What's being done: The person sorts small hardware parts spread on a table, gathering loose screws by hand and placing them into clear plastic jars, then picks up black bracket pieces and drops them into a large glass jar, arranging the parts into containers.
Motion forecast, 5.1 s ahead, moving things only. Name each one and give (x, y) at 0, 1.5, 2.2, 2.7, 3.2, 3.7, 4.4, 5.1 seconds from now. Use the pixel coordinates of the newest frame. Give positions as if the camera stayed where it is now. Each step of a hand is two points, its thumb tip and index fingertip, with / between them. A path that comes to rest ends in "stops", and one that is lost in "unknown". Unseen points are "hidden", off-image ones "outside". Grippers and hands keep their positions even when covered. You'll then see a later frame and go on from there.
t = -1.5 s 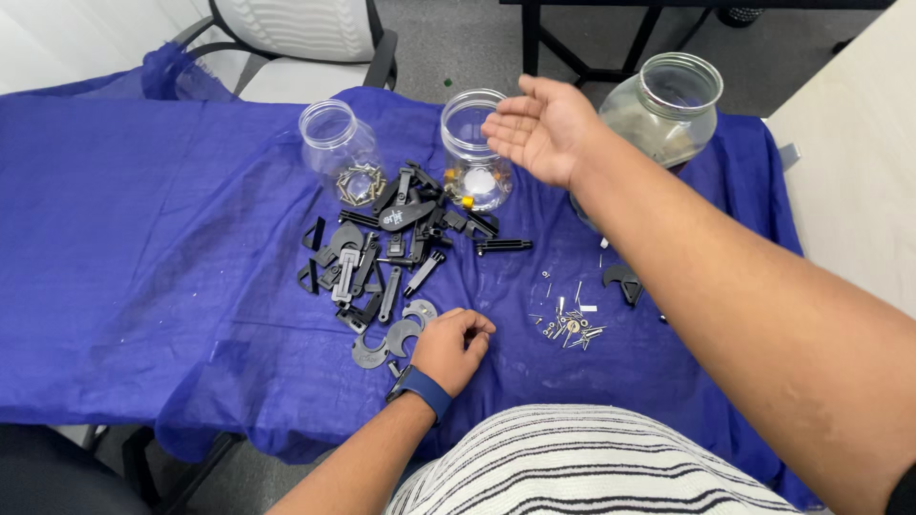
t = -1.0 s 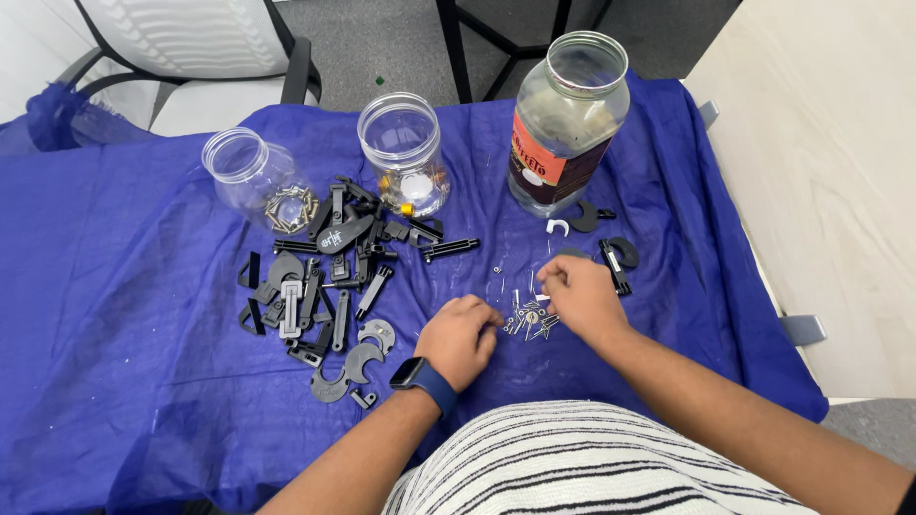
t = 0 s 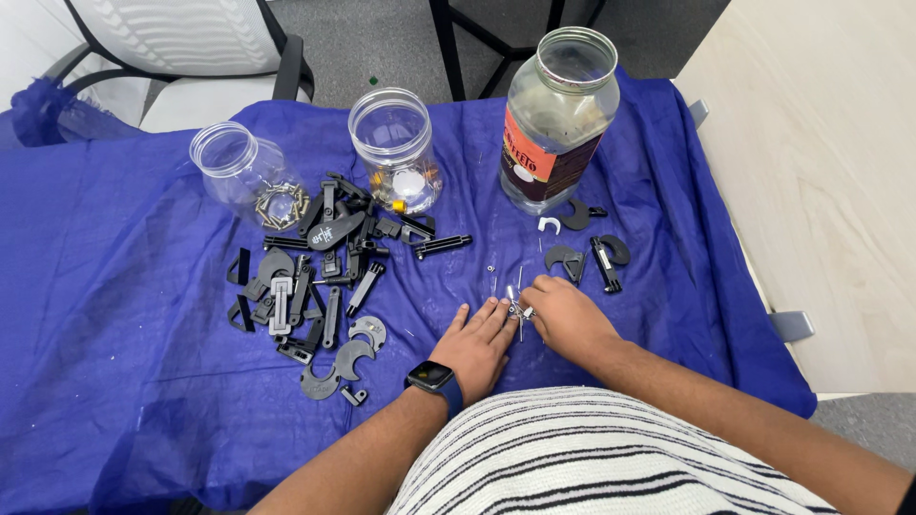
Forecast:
left hand: (503, 356)/(515, 314) (471, 358)/(475, 301) (478, 356)/(481, 275) (478, 353)/(488, 284) (477, 354)/(484, 280) (476, 356)/(488, 273) (476, 349)/(487, 282) (477, 315)/(480, 284)
right hand: (535, 320)/(526, 303) (479, 307)/(497, 249) (504, 310)/(501, 260) (509, 326)/(496, 286) (524, 303)/(507, 276) (521, 334)/(505, 312) (515, 333)/(504, 313) (530, 351)/(525, 345)

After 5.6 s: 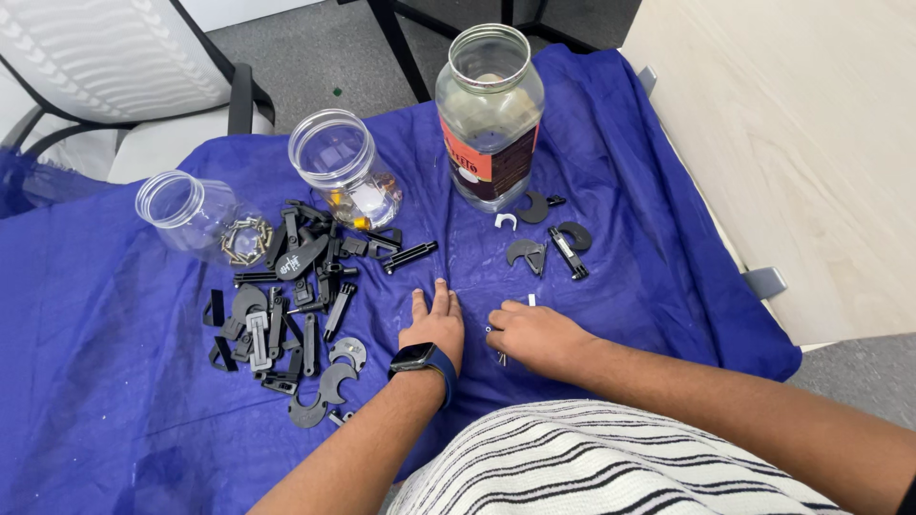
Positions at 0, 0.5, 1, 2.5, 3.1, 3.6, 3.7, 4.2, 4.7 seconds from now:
handful of small metal screws: hidden hidden (490, 277) hidden (456, 244) (435, 281) (434, 278) hidden hidden
left hand: (445, 331)/(450, 292) (442, 332)/(449, 289) (459, 282)/(452, 288) (495, 264)/(490, 262) (406, 249)/(447, 262) (424, 250)/(450, 255) (422, 254)/(461, 258) (464, 241)/(480, 265) (496, 270)/(485, 277)
right hand: (512, 349)/(500, 345) (496, 339)/(489, 332) (491, 283)/(489, 274) (479, 246)/(461, 260) (449, 215)/(433, 231) (429, 253)/(422, 236) (457, 222)/(453, 217) (486, 239)/(470, 267) (474, 258)/(459, 272)

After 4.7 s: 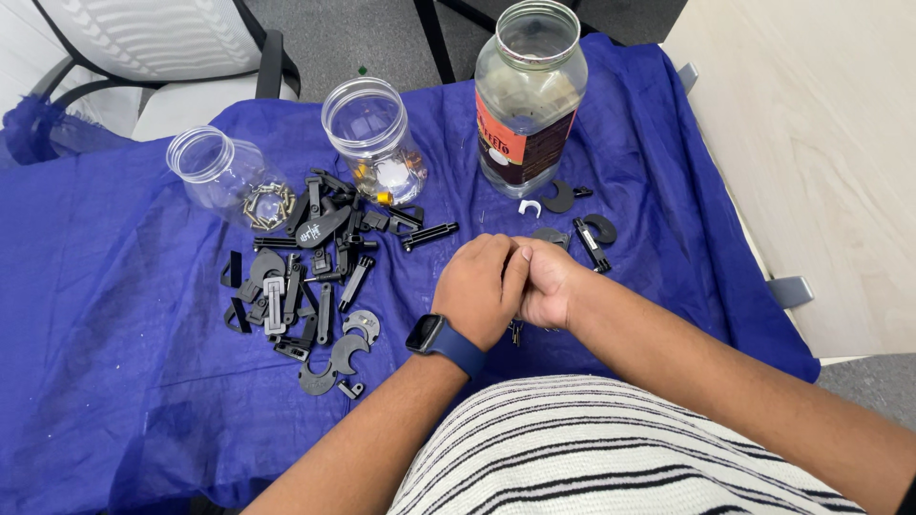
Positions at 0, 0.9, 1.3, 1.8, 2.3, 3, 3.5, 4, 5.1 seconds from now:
handful of small metal screws: hidden hidden (492, 287) (454, 259) (470, 244) hidden hidden (505, 244) (509, 270)
left hand: (526, 252)/(513, 259) (521, 282)/(530, 253) (454, 270)/(451, 252) (396, 242)/(452, 239) (455, 209)/(492, 204) (533, 217)/(544, 209) (517, 248)/(527, 180) (449, 237)/(481, 243) (402, 278)/(425, 285)
right hand: (498, 243)/(482, 254) (501, 244)/(483, 255) (483, 252)/(464, 266) (445, 222)/(425, 244) (486, 201)/(468, 195) (534, 205)/(507, 216) (518, 223)/(498, 238) (505, 211)/(482, 236) (512, 244)/(489, 254)

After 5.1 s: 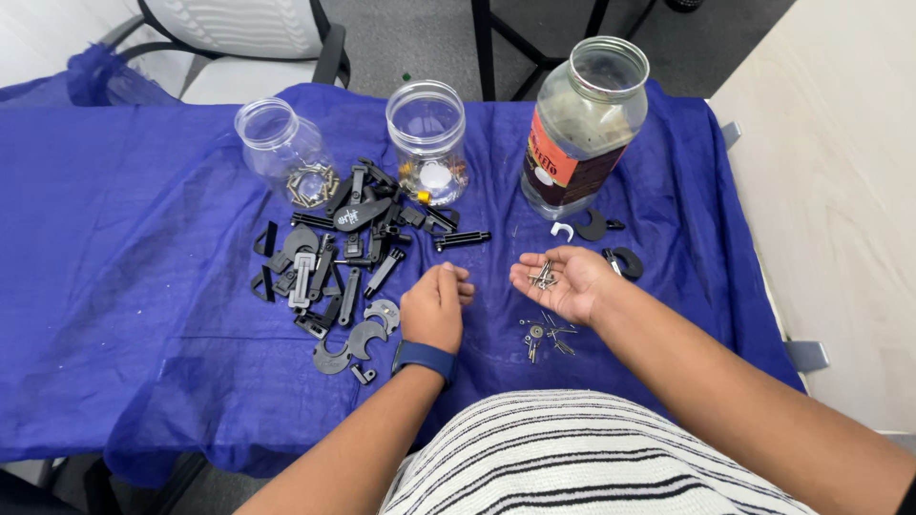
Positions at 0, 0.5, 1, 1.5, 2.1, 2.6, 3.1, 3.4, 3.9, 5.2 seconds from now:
handful of small metal screws: (542, 276) (472, 109) hidden hidden hidden hidden hidden hidden hidden hidden
left hand: (447, 263)/(465, 275) (450, 337)/(451, 321) (450, 332)/(455, 317) (473, 331)/(469, 288) (511, 373)/(495, 297) (510, 366)/(498, 288) (514, 374)/(493, 276) (514, 380)/(500, 270) (512, 384)/(510, 273) (505, 385)/(531, 283)
right hand: (549, 252)/(525, 257) (500, 77)/(457, 95) (447, 37)/(445, 90) (506, 214)/(492, 220) (521, 381)/(508, 322) (516, 388)/(517, 317) (515, 388)/(506, 315) (520, 345)/(530, 274) (522, 320)/(547, 260) (554, 305)/(561, 298)

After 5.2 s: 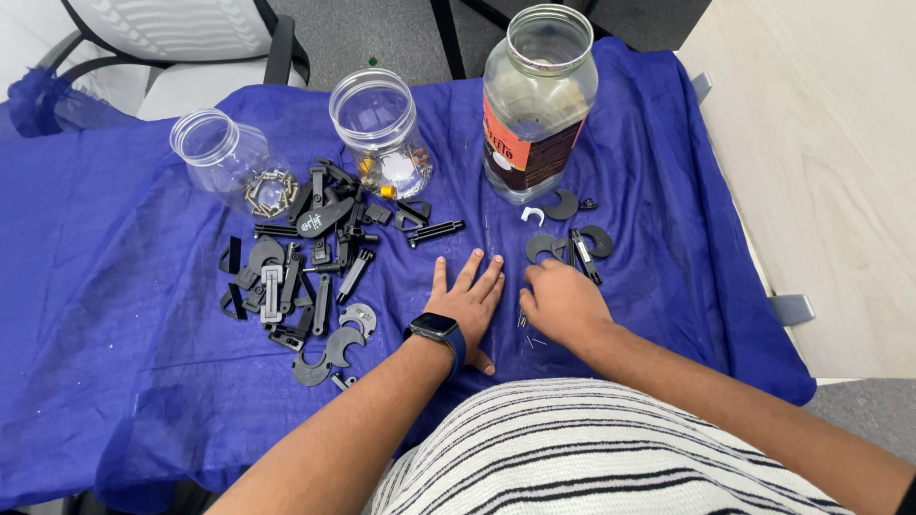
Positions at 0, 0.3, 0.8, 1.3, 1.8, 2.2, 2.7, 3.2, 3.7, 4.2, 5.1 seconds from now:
small pile of thin pins and washers: (528, 329) (527, 324) (536, 312) (536, 312) (536, 312) (536, 312) (536, 312) (536, 312) (535, 308) (537, 288) (537, 288)
left hand: (484, 380)/(500, 274) (503, 384)/(512, 282) (532, 347)/(519, 284) (496, 295)/(503, 289) (525, 285)/(534, 272) (526, 277)/(514, 260) (529, 280)/(521, 269) (539, 310)/(536, 264) (551, 334)/(527, 262) (537, 315)/(524, 261) (522, 274)/(500, 230)
right hand: (525, 293)/(533, 285) (520, 290)/(522, 285) (541, 271)/(541, 270) (549, 282)/(549, 284) (545, 268)/(529, 270) (540, 288)/(526, 269) (536, 294)/(533, 280) (548, 291)/(549, 283) (542, 297)/(545, 290) (565, 284)/(547, 259) (573, 282)/(563, 258)

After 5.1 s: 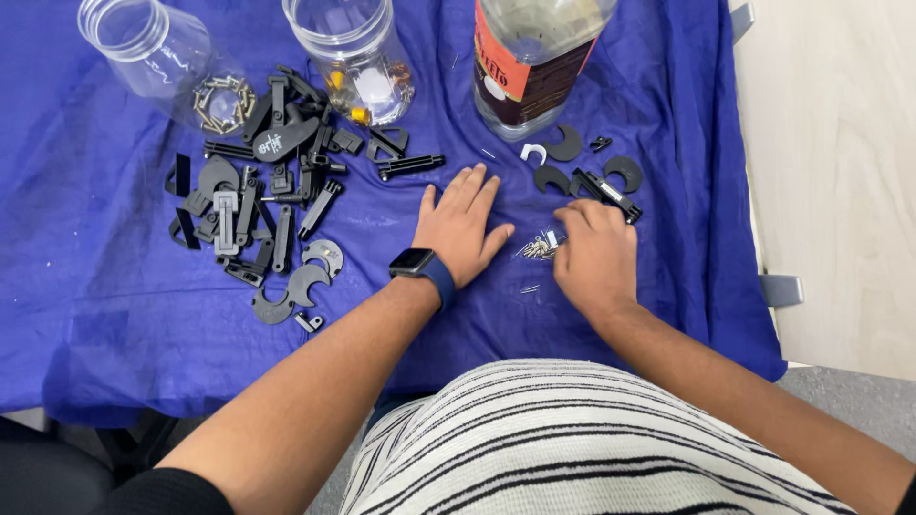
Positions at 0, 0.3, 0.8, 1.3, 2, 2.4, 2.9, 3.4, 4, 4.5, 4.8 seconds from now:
left hand: (512, 230)/(493, 176) (489, 173)/(498, 160) (478, 169)/(488, 161) (493, 171)/(488, 155) (473, 62)/(456, 63) (458, 73)/(450, 64) (454, 63)/(457, 58) (465, 54)/(464, 58) (452, 35)/(456, 42) (454, 40)/(462, 40) (461, 41)/(466, 35)
right hand: (567, 244)/(560, 216) (548, 249)/(538, 220) (545, 244)/(537, 217) (547, 226)/(548, 214) (536, 215)/(539, 208) stops

